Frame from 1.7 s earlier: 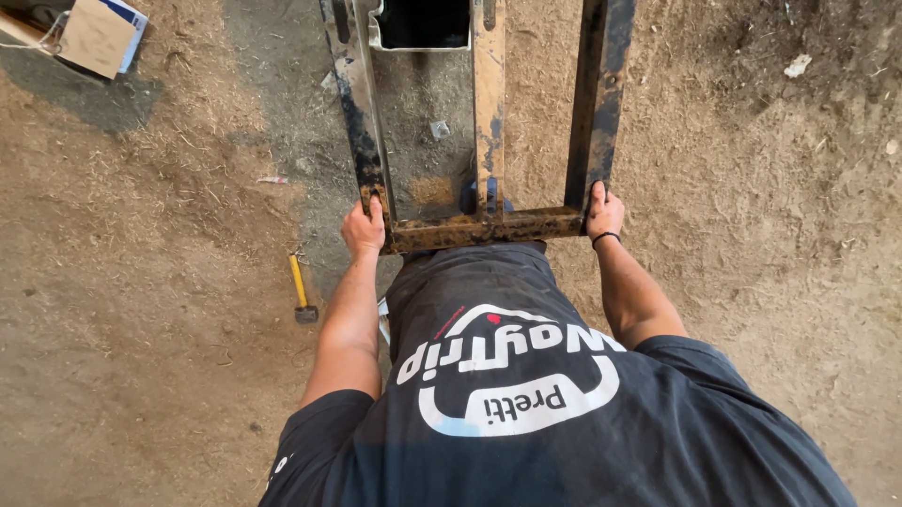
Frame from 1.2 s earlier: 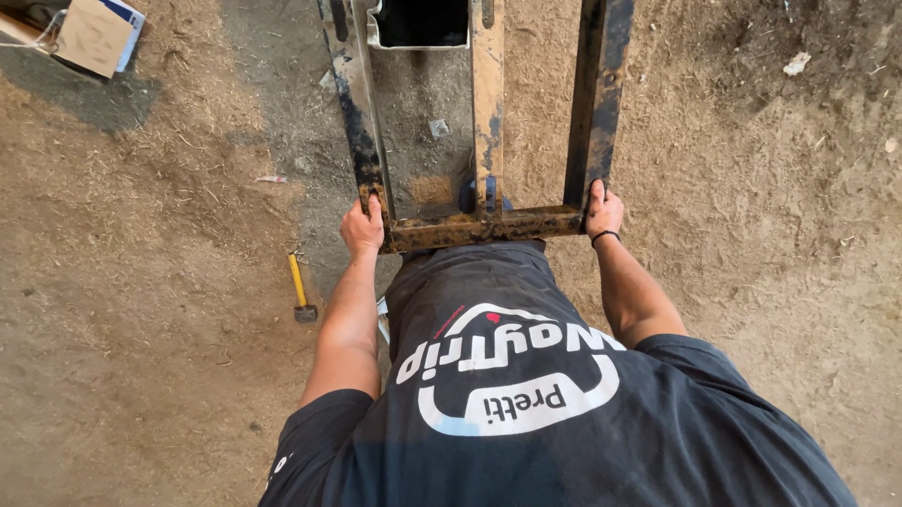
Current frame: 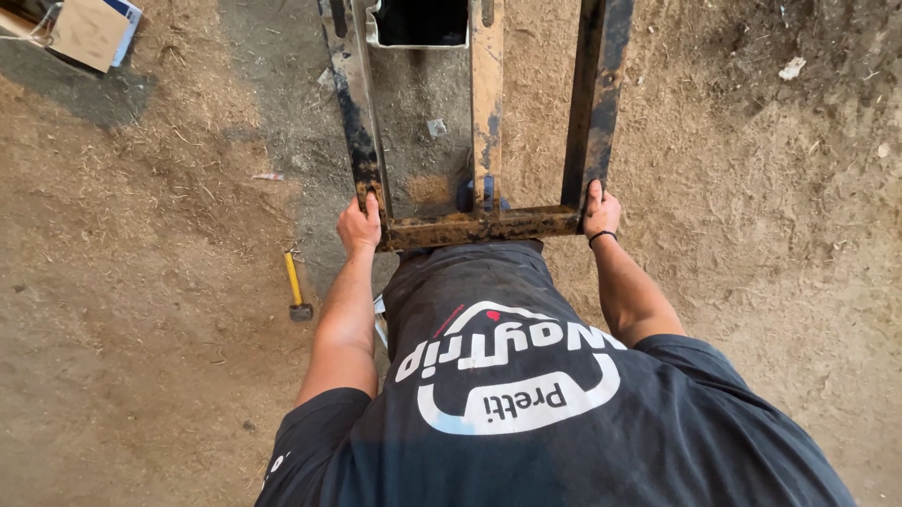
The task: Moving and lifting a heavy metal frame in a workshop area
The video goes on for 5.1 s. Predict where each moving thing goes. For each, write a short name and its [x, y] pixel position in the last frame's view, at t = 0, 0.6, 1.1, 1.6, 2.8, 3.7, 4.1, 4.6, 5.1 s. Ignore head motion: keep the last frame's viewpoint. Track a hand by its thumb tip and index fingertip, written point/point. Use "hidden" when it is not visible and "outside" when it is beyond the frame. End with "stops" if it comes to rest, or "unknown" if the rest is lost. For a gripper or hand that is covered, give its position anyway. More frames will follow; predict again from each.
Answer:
right hand: [598, 179]/[590, 200] [596, 181]/[588, 202] [596, 181]/[589, 202] [596, 180]/[589, 201] [595, 177]/[588, 198] [593, 178]/[588, 197] [589, 175]/[593, 199] [583, 170]/[586, 222] [582, 170]/[587, 220]

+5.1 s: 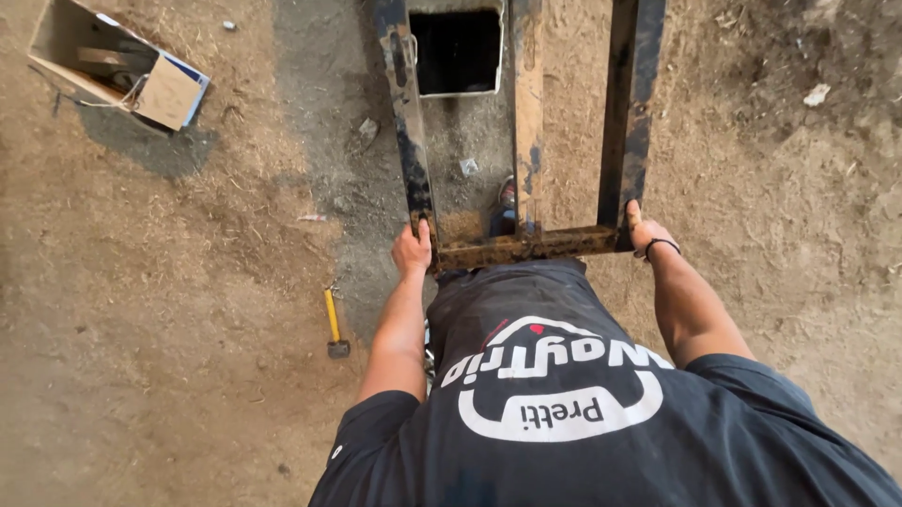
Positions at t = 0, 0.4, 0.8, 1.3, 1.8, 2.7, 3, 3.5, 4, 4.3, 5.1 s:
right hand: [628, 195]/[634, 244] [625, 194]/[629, 245] [625, 194]/[628, 243] [630, 201]/[634, 233] [635, 200]/[637, 225] [639, 205]/[637, 226] [643, 207]/[640, 227] [634, 203]/[628, 223] [639, 202]/[634, 225] stops

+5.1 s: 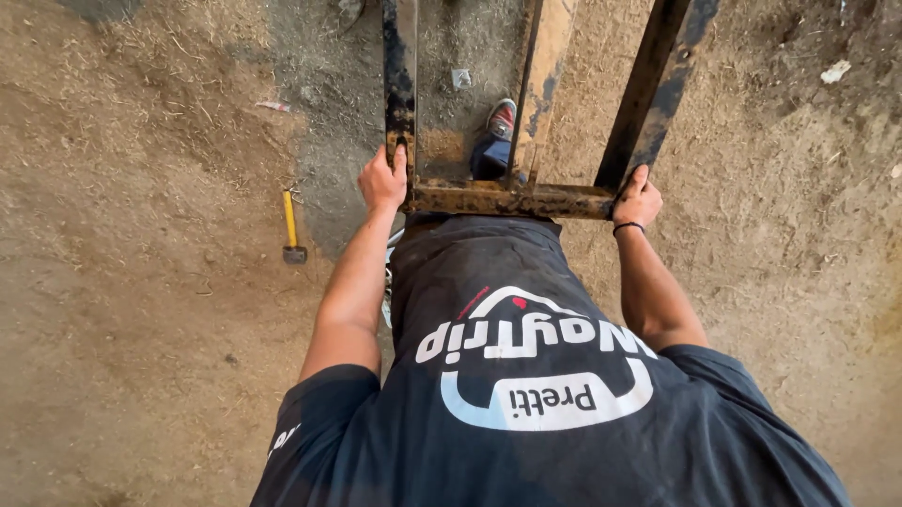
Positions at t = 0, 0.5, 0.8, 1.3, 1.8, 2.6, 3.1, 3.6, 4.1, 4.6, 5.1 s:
right hand: [645, 164]/[630, 185] [643, 165]/[629, 187] [642, 168]/[630, 188] [650, 172]/[639, 197] [653, 173]/[641, 198] [650, 172]/[638, 197] [643, 164]/[629, 188] [653, 173]/[639, 199] [642, 163]/[629, 189] [655, 174]/[642, 201] [644, 168]/[630, 189]

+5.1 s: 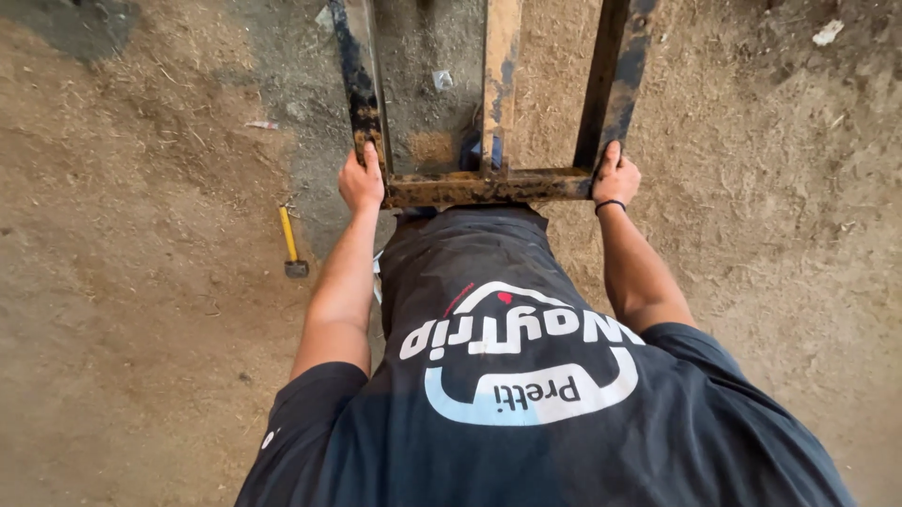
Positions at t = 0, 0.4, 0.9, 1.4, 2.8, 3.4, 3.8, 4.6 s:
right hand: [615, 141]/[606, 166] [626, 144]/[616, 176] [619, 141]/[611, 167] [638, 147]/[632, 177] [634, 146]/[629, 173] [623, 142]/[615, 165] [629, 145]/[621, 169] [626, 151]/[619, 173]

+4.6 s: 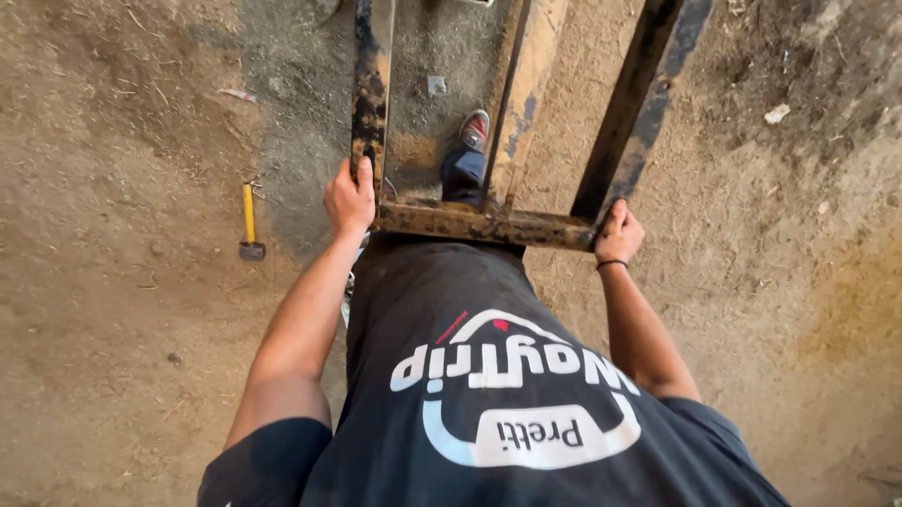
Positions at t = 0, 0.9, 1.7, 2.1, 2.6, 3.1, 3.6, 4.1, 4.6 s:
right hand: [621, 199]/[609, 217] [616, 194]/[600, 206] [608, 192]/[597, 199] [627, 201]/[618, 217] [615, 198]/[609, 212] [616, 197]/[608, 212] [607, 191]/[601, 205] [621, 197]/[613, 212] [612, 192]/[605, 206]

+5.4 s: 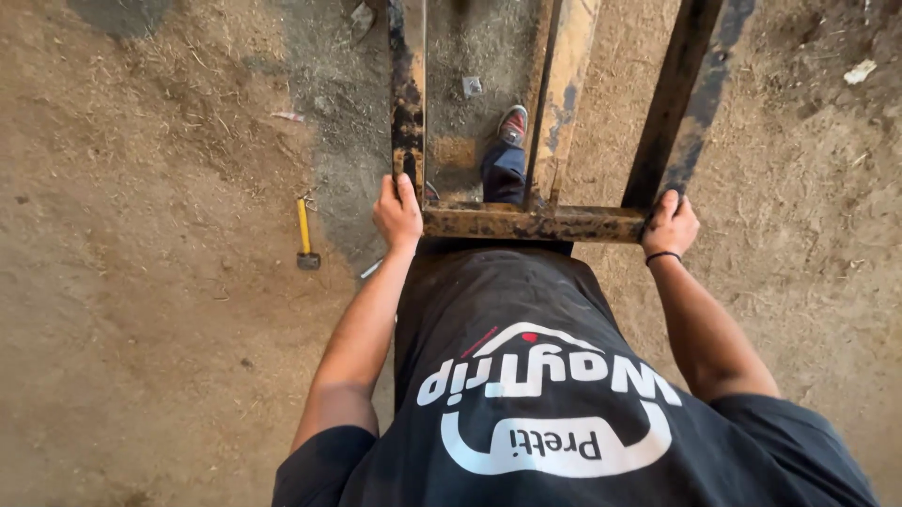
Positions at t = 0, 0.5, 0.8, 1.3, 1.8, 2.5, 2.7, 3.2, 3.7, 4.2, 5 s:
rusty metal frame: [561, 87] [564, 82] [562, 84] [564, 73] [565, 65] [564, 67] [560, 69] [569, 64] [556, 85] [566, 79] [555, 86]
left hand: [400, 177]/[401, 187] [402, 174]/[400, 183] [405, 174]/[402, 181] [408, 176]/[403, 178] [407, 173]/[405, 176] [403, 170]/[401, 183] [407, 167]/[406, 176] [407, 168]/[403, 176] [412, 168]/[399, 169] [406, 174]/[396, 179] [409, 173]/[401, 173]

